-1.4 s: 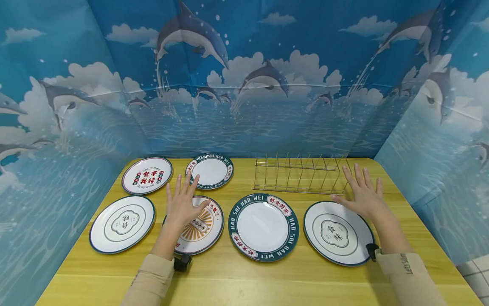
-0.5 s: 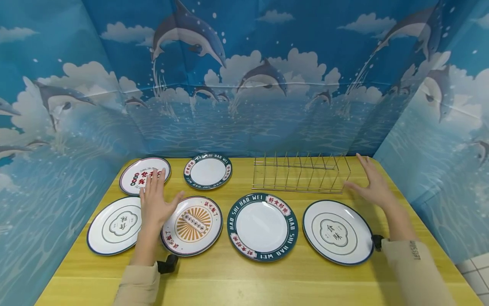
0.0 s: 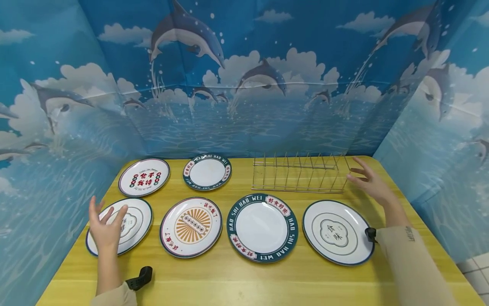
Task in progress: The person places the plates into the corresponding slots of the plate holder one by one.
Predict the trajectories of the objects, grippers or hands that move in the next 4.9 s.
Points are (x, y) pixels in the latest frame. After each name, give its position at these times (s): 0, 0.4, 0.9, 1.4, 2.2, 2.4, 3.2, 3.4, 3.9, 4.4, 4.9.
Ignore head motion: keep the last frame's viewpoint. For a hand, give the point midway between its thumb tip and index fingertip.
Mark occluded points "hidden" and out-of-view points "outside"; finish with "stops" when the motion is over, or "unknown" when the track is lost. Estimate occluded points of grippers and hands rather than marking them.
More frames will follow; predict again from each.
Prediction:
white plate with flower outline: (123, 225) (123, 225) (123, 225) (120, 227) (125, 224) (125, 223) (151, 192) (168, 182) (216, 163) (259, 152) (299, 148)
left hand: (118, 200) (96, 222) (83, 236) (95, 240) (100, 235) (100, 233) (130, 196) (149, 183) (199, 156) (248, 140) (295, 134)

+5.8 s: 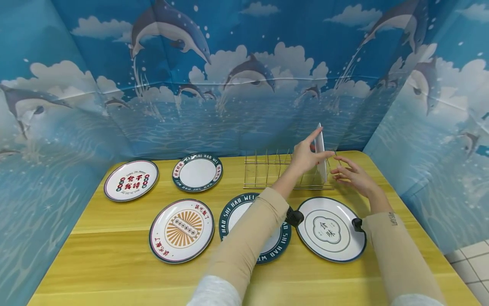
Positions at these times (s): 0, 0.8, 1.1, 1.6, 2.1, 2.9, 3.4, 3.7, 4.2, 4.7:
left hand: (335, 139) (336, 146) (335, 148) (331, 150) (297, 155) (209, 184) (173, 201) (159, 209) (162, 220) (164, 223)

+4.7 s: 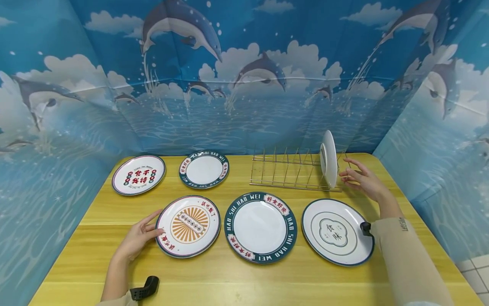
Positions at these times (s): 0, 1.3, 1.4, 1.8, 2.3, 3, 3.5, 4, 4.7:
plate with orange sunburst: (188, 225) (195, 197) (200, 192) (224, 171) (260, 157) (299, 151) (312, 150) (316, 155) (317, 158)
left hand: (171, 219) (176, 191) (181, 186) (206, 164) (246, 148) (293, 138) (319, 137) (329, 143) (332, 148)

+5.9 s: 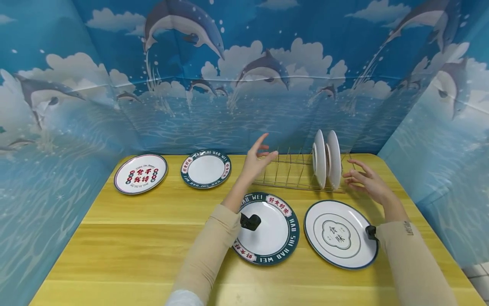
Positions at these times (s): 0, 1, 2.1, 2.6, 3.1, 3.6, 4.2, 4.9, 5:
small teal-rimmed plate: (206, 169) (206, 169) (206, 170) (206, 171) (207, 162) (233, 141) (280, 139) (304, 146) (306, 147)
left hand: (280, 142) (191, 169) (196, 177) (195, 176) (197, 163) (224, 139) (278, 132) (313, 138) (316, 139)

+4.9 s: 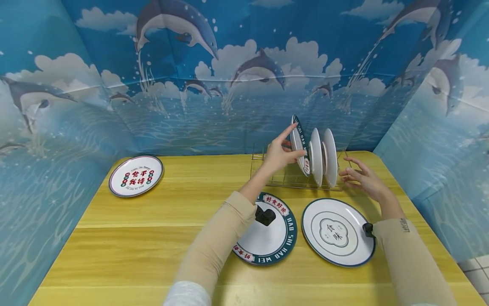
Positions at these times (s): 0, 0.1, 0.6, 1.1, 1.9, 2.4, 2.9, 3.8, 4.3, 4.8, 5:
small teal-rimmed plate: (300, 145) (302, 146) (304, 153) stops
white plate with red characters: (136, 176) (136, 176) (136, 176) (136, 176) (136, 176) (136, 176) (136, 176) (135, 175) (136, 174) (143, 175) (146, 175)
left hand: (309, 137) (312, 138) (319, 147) (319, 151) (258, 155) (182, 169) (145, 186) (134, 187) (136, 189) (139, 190) (141, 188)

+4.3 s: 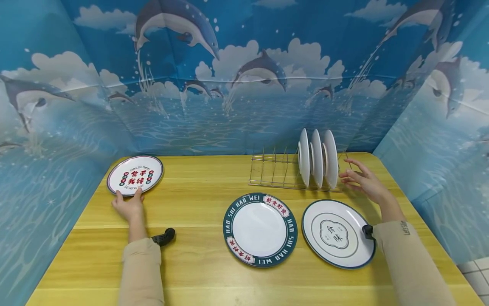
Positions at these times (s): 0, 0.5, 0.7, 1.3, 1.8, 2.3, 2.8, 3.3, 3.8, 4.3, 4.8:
white plate with red characters: (135, 175) (142, 176) (145, 176) (162, 175) (193, 158) (237, 144) (276, 142) (289, 147) (291, 154) stops
left hand: (135, 190) (138, 191) (140, 189) (152, 181) (182, 160) (228, 142) (273, 136) (295, 141) (304, 149) (305, 152) (285, 154)

